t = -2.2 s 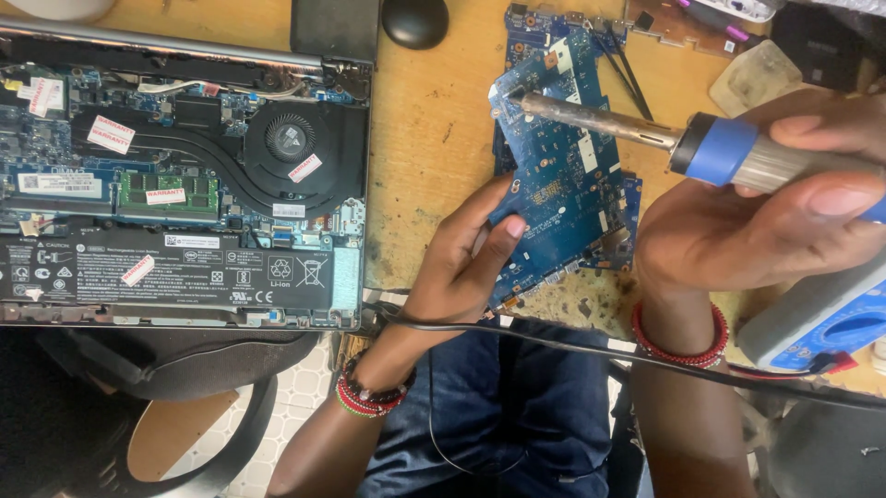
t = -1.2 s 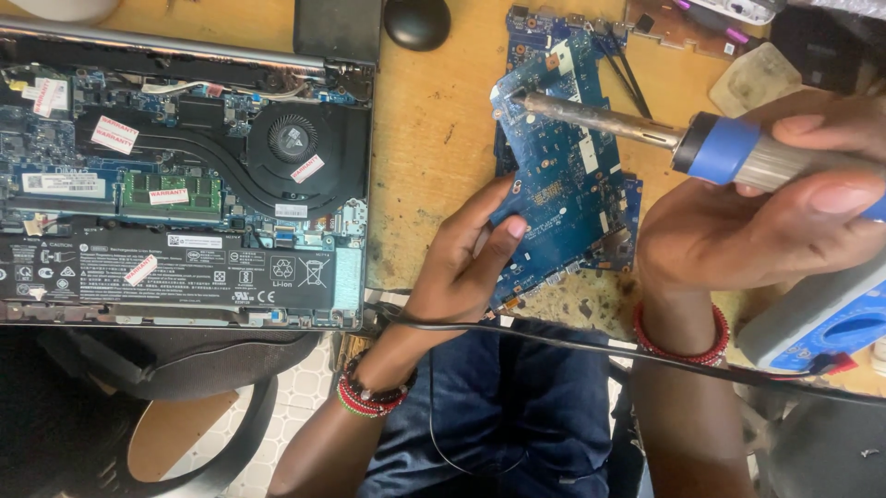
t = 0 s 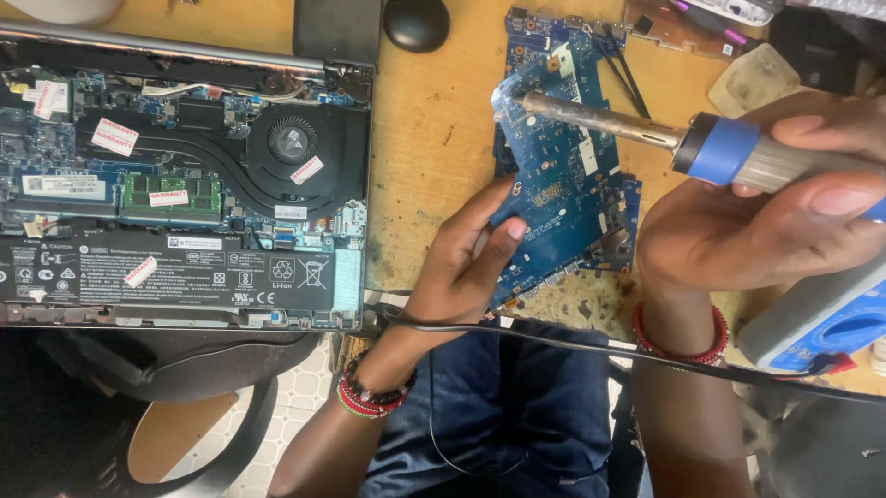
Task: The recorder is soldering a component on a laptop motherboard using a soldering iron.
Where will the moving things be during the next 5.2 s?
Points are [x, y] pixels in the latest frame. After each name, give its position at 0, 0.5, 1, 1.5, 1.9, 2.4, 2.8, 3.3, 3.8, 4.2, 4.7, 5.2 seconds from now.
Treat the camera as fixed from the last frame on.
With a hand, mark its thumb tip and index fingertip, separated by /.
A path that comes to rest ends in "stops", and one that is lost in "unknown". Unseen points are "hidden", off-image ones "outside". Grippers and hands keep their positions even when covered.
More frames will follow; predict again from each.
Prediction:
blue and grey soldering iron: [714, 149] [713, 151] [714, 151] [721, 152] [721, 150] [723, 151] [724, 149] [725, 149] [725, 151] [729, 150] stops
right hand: [827, 200]/[807, 176] [840, 198]/[793, 143] [829, 205]/[813, 164] [854, 206]/[806, 144] [827, 196]/[816, 156] [839, 196]/[808, 141] [839, 201]/[812, 139] [850, 197]/[805, 135] [853, 204]/[817, 146] [859, 205]/[808, 159] [860, 205]/[810, 147] [864, 210]/[823, 140]

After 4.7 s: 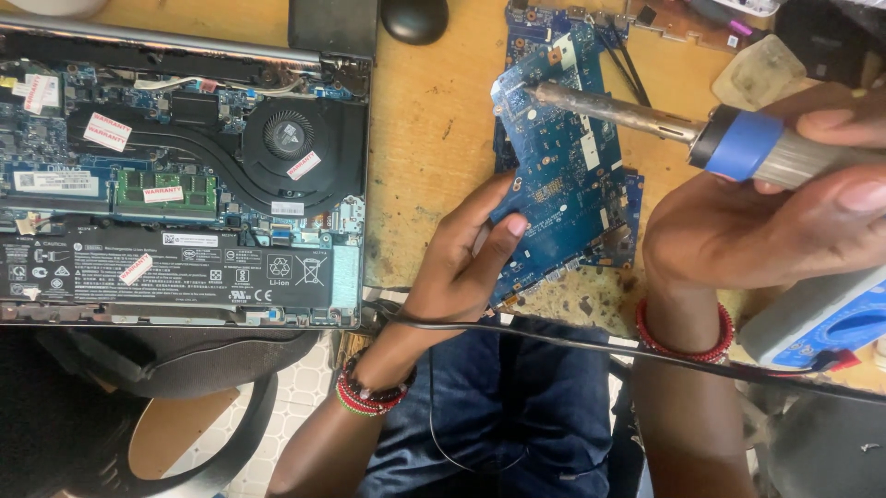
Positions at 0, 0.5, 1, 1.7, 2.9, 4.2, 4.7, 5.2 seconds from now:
right hand: [867, 201]/[815, 141] [871, 206]/[828, 133] [864, 204]/[810, 150] [866, 203]/[818, 147] [865, 205]/[818, 143] [837, 205]/[808, 169] [847, 208]/[802, 145] [845, 208]/[803, 141]

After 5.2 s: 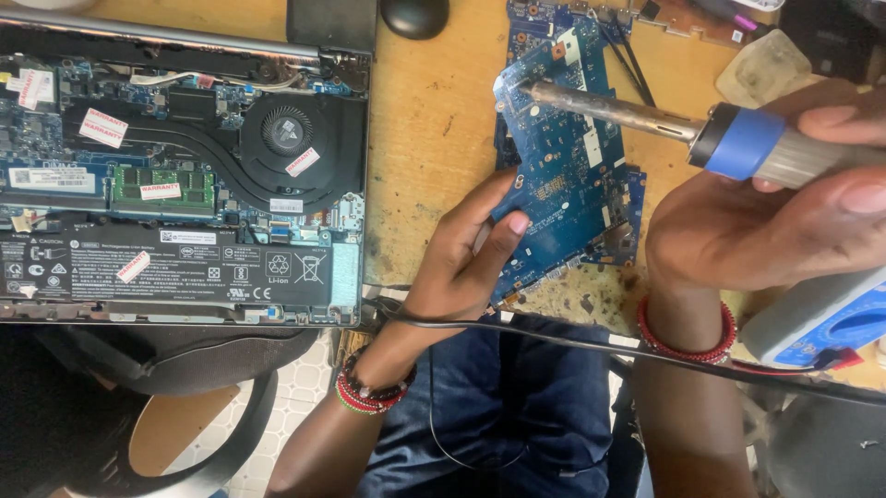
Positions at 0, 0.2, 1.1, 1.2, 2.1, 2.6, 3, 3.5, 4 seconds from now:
blue laptop motherboard: [561, 162] [562, 162] [562, 163] [561, 163] [536, 153] stops
blue and grey soldering iron: [735, 141] [736, 139] [733, 139] [730, 141] [724, 139] [666, 150] [659, 148] stops
left hand: [529, 220]/[543, 168] [528, 220]/[544, 167] [527, 220]/[545, 171] [526, 222]/[544, 170] [517, 216]/[513, 160] [524, 219]/[520, 163] [522, 218]/[514, 159] stops
right hand: [863, 205]/[820, 135] [845, 218]/[836, 151] [844, 203]/[825, 164] [849, 203]/[824, 142] [844, 204]/[807, 122] [722, 166]/[769, 197] [761, 202]/[758, 132] [762, 199]/[749, 137] [758, 199]/[744, 134]

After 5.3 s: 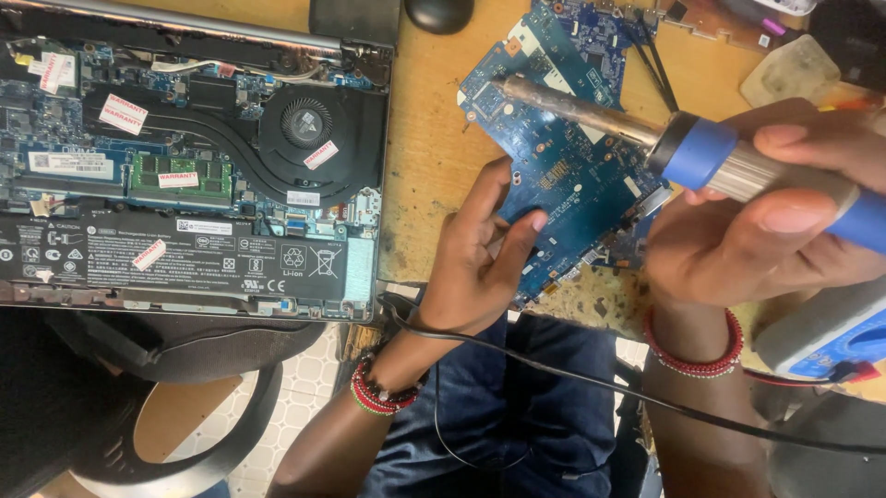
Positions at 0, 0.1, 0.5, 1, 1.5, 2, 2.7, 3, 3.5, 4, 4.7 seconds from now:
right hand: [802, 214]/[791, 148] [797, 216]/[785, 147] [782, 204]/[770, 146] [783, 214]/[777, 151] [788, 212]/[777, 158] [772, 214]/[774, 152] [769, 214]/[776, 153] [784, 214]/[773, 150] [782, 212]/[777, 153] [782, 214]/[776, 153] [778, 207]/[768, 149]

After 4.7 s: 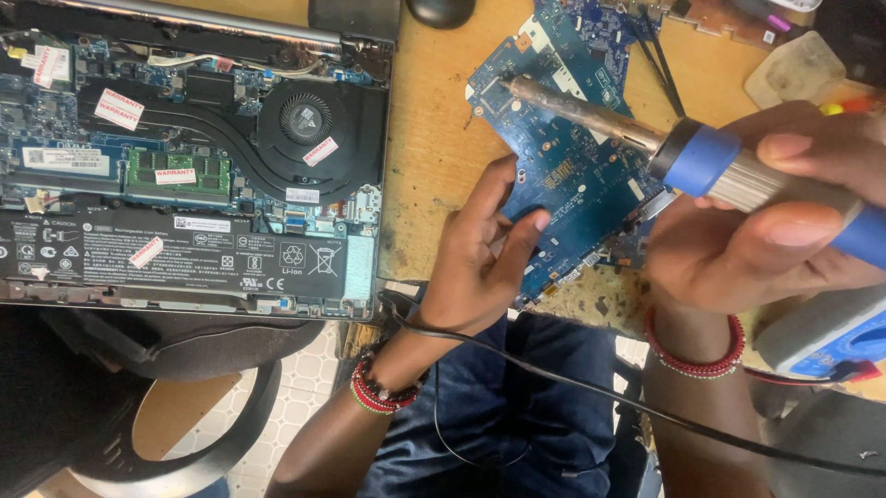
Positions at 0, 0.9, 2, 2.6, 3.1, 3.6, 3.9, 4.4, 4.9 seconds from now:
right hand: [793, 208]/[783, 148] [798, 211]/[779, 154] [794, 222]/[779, 175] [796, 227]/[777, 169] [792, 221]/[788, 173] [790, 214]/[779, 172] [801, 219]/[782, 164] [805, 224]/[785, 171] [798, 221]/[768, 148]

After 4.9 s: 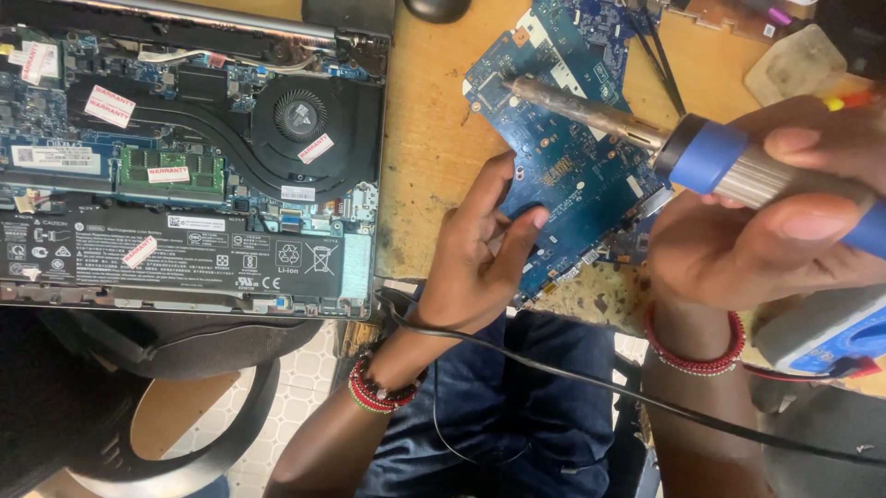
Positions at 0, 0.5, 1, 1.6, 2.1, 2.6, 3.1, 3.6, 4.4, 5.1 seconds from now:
right hand: [805, 220]/[776, 144] [805, 223]/[780, 152] [792, 223]/[792, 193] [806, 220]/[786, 167] [804, 228]/[786, 165] [842, 227]/[816, 149] [811, 226]/[793, 151] [801, 231]/[800, 192] [835, 227]/[807, 150] [820, 229]/[795, 155]

